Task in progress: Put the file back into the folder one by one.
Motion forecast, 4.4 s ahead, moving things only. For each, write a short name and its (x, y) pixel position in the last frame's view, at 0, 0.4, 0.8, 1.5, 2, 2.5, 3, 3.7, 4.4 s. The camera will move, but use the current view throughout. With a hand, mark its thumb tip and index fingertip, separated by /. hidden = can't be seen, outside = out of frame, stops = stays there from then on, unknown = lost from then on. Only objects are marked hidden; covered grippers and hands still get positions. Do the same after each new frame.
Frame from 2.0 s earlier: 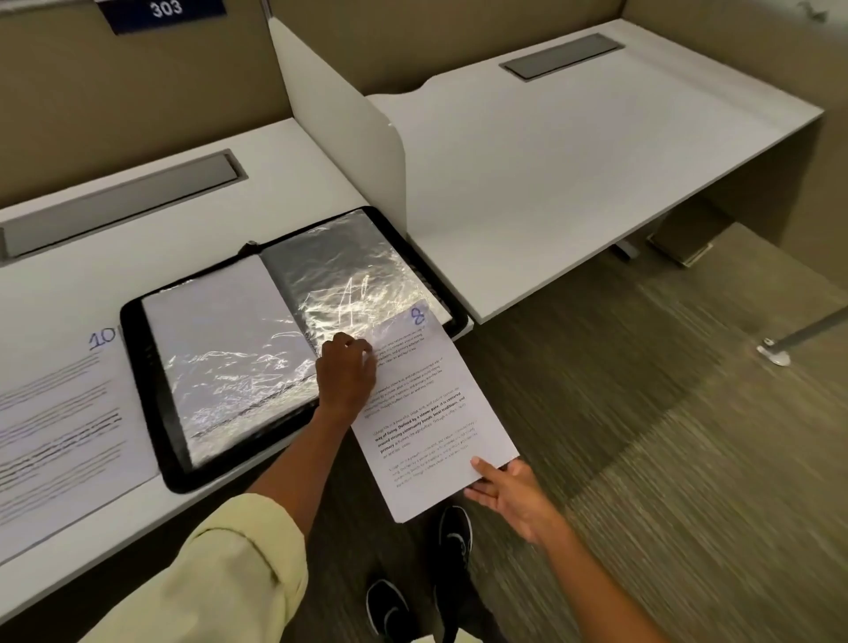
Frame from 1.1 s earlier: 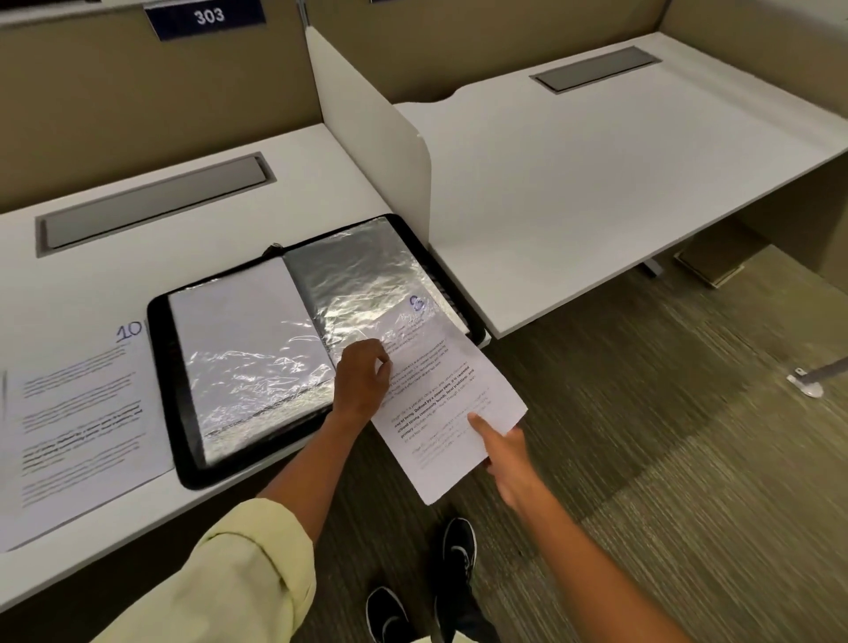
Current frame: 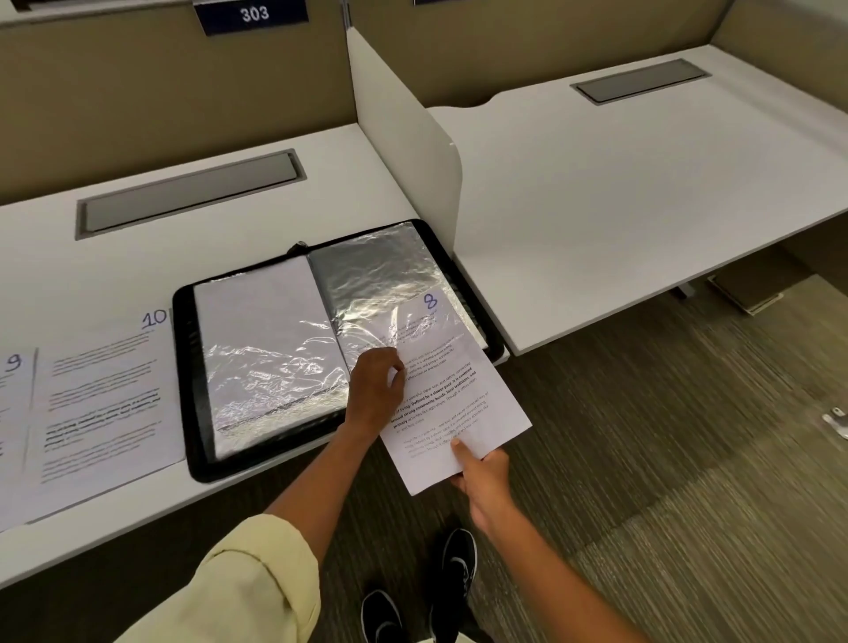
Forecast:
printed sheet numbered 8: (433, 384) (422, 371) (413, 353) (402, 322) (396, 305) (386, 289) (385, 289) (387, 290) (343, 268)
clear plastic sleeve: (391, 298) (391, 299) (393, 304) (393, 306) (393, 306) (396, 304) (399, 306) (389, 305) (342, 278)
left hand: (399, 372)/(400, 368) (400, 375)/(397, 366) (385, 384)/(387, 380) (383, 382)/(382, 377) (381, 382)/(381, 376) (383, 384)/(382, 377) (386, 381)/(384, 377) (393, 380)/(394, 378) (343, 307)/(359, 324)
right hand: (454, 444)/(461, 429) (446, 429)/(452, 421) (443, 421)/(444, 415) (427, 385)/(429, 388) (417, 371)/(417, 375) (406, 351)/(408, 356) (415, 345)/(418, 357) (460, 328)/(465, 331) (353, 339)/(363, 334)

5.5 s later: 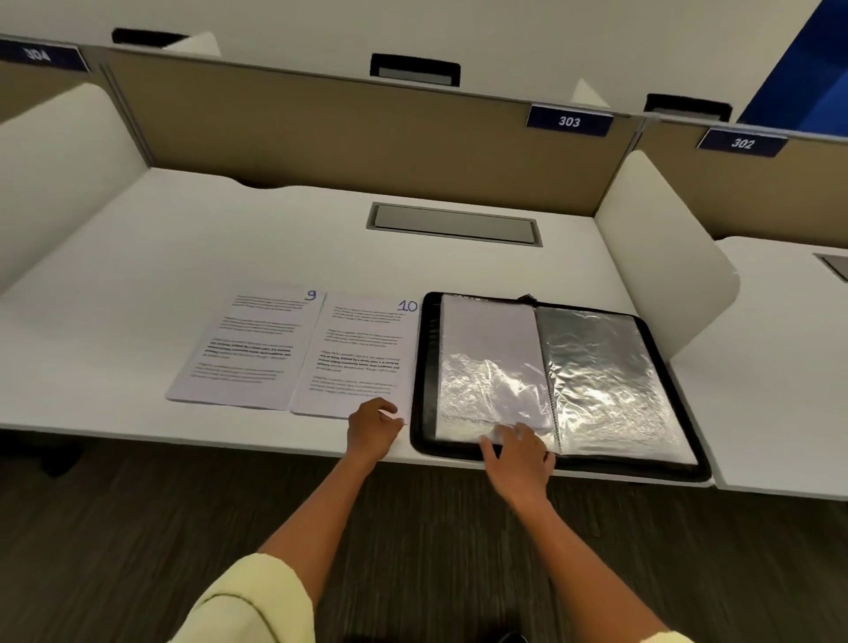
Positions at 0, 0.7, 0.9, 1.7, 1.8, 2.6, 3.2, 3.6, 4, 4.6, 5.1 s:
printed sheet numbered 9: (252, 345) (252, 345) (252, 345) (252, 345) (252, 345) (253, 335) (263, 333) (279, 370) (337, 440) (466, 455) (582, 449)
left hand: (401, 420)/(396, 413) (269, 391)/(240, 365) (243, 381)/(214, 358) (249, 371)/(223, 347) (250, 371)/(224, 347) (250, 369)/(225, 347) (232, 357)/(204, 343) (224, 379)/(204, 370) (287, 443)/(287, 444) (412, 457)/(410, 464) (531, 480)/(525, 477)
right hand: (483, 437)/(496, 427) (328, 391)/(349, 354) (310, 370)/(331, 339) (289, 316)/(306, 287) (288, 312)/(306, 285) (280, 301)/(314, 273) (295, 321)/(300, 337) (318, 354)/(319, 357) (389, 421)/(388, 426) (552, 486)/(523, 502) (655, 522)/(623, 523)

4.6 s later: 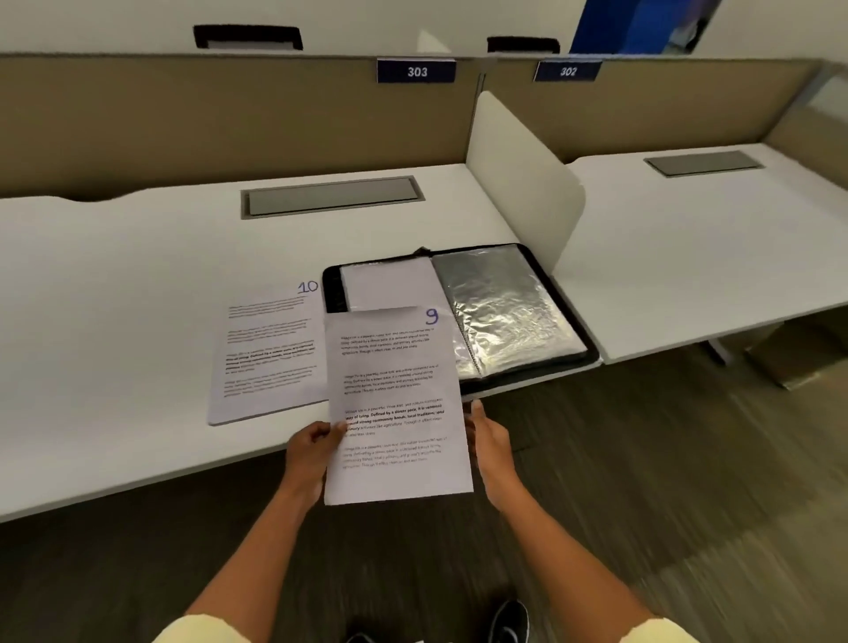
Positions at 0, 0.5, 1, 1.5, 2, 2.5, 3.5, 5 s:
printed sheet numbered 9: (395, 404) (493, 366) (576, 388) (610, 394) (622, 403) (631, 416) (631, 422) (599, 427)
left hand: (346, 425)/(347, 432) (458, 407)/(453, 407) (519, 387)/(497, 375) (516, 365)/(507, 355) (510, 357)/(511, 362) (518, 360)/(517, 361) (510, 352)/(511, 357) (510, 353)/(514, 355)
right hand: (474, 404)/(454, 427) (558, 403)/(538, 415) (607, 436)/(608, 428) (631, 448)/(641, 438) (630, 459)/(647, 448) (640, 474)/(657, 464) (641, 482)/(660, 471) (618, 492)/(636, 479)

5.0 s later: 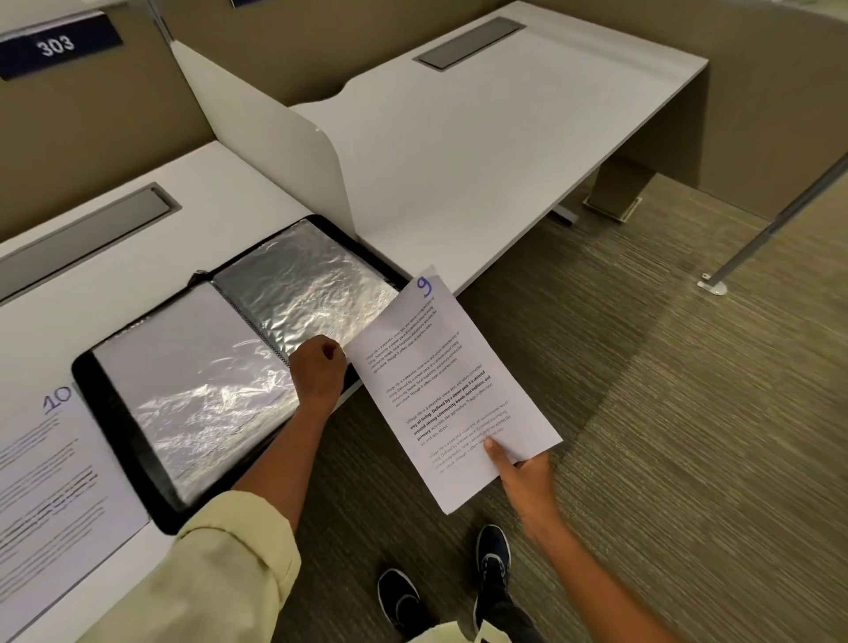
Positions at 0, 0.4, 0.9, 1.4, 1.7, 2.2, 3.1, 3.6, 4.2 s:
printed sheet numbered 9: (449, 387) (420, 403) (392, 398) (389, 402) (395, 402) (402, 398) (392, 370) (392, 365) (377, 359)
clear plastic sleeve: (309, 293) (307, 293) (304, 297) (300, 295) (307, 293) (319, 284) stops
left hand: (334, 355)/(341, 354) (346, 348)/(348, 350) (344, 347)/(348, 346) (343, 351)/(346, 352) (356, 346)/(353, 343) (359, 337)/(359, 338) (348, 323)/(350, 325) (346, 338)/(343, 317) (355, 338)/(353, 339)
right hand: (484, 447)/(498, 422) (465, 460)/(467, 441) (424, 448)/(431, 426) (451, 398)/(438, 397) (468, 379)/(442, 391) (443, 363)/(434, 362) (408, 325)/(401, 328) stops

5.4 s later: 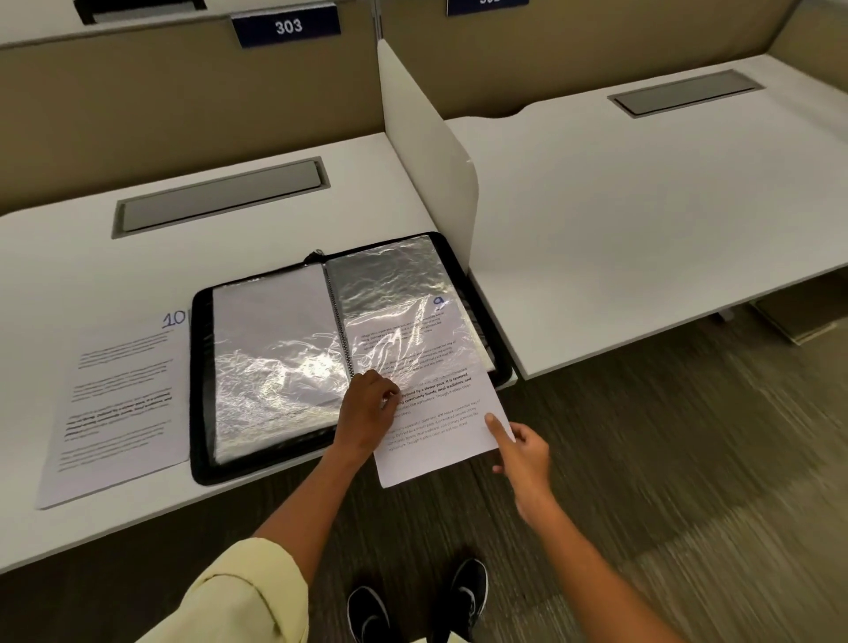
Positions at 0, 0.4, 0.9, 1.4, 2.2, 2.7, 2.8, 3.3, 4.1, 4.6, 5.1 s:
printed sheet numbered 9: (421, 387) (417, 383) (411, 371) (400, 351) (400, 329) (397, 314) (400, 313) (400, 312) (400, 307) (344, 283) (267, 334)
clear plastic sleeve: (404, 317) (405, 318) (405, 317) (406, 320) (407, 317) (407, 317) (410, 317) (409, 317) (406, 315) (347, 290) (274, 344)
left hand: (397, 395)/(397, 395) (396, 396)/(400, 395) (396, 396)/(398, 394) (389, 393)/(392, 394) (393, 392)/(393, 389) (393, 396)/(392, 393) (392, 397)/(393, 393) (396, 397)/(395, 397) (416, 374)/(402, 390) (333, 301)/(325, 336) (220, 378)/(216, 397)
right hand: (490, 420)/(495, 426) (459, 436)/(462, 432) (445, 435)/(442, 434) (432, 410)/(427, 412) (428, 390)/(423, 390) (420, 376)/(419, 375) (419, 374)/(419, 373) (434, 373)/(429, 373) (469, 349)/(477, 348) (317, 358)/(325, 352) (300, 385)/(305, 362)

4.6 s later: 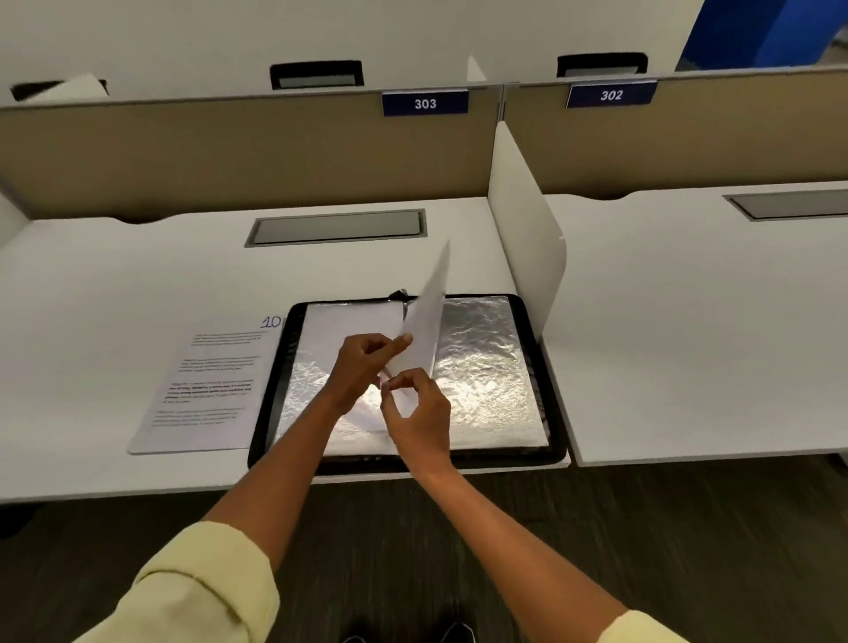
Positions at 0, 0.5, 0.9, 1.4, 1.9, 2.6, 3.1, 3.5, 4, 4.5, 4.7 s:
printed sheet numbered 9: (421, 325) (343, 354) (344, 363) stops
printed sheet numbered 10: (211, 382) (211, 382) (211, 382) (211, 382) (211, 382) (197, 368) (202, 367) (231, 356) (288, 377) (377, 404) (416, 423)
clear plastic sleeve: (421, 331) (345, 364) (353, 378) (385, 383) stops
left hand: (409, 339)/(393, 369) (296, 382)/(288, 398) (260, 405)/(258, 411) (197, 386)/(188, 370) (197, 401)/(191, 370) (198, 398)/(192, 370) (180, 378)/(173, 360) (201, 348)/(197, 345) (257, 382)/(261, 388) (343, 414)/(344, 412) (377, 434)/(376, 428)
right hand: (382, 387)/(390, 384) (359, 408)/(368, 388) (359, 402)/(366, 404) (262, 368)/(280, 348) (242, 349)/(267, 316) (229, 332)/(273, 301) (232, 367)/(244, 359) (260, 366)/(273, 364) (334, 380)/(332, 388) (430, 435)/(432, 434) (456, 466)/(467, 455)

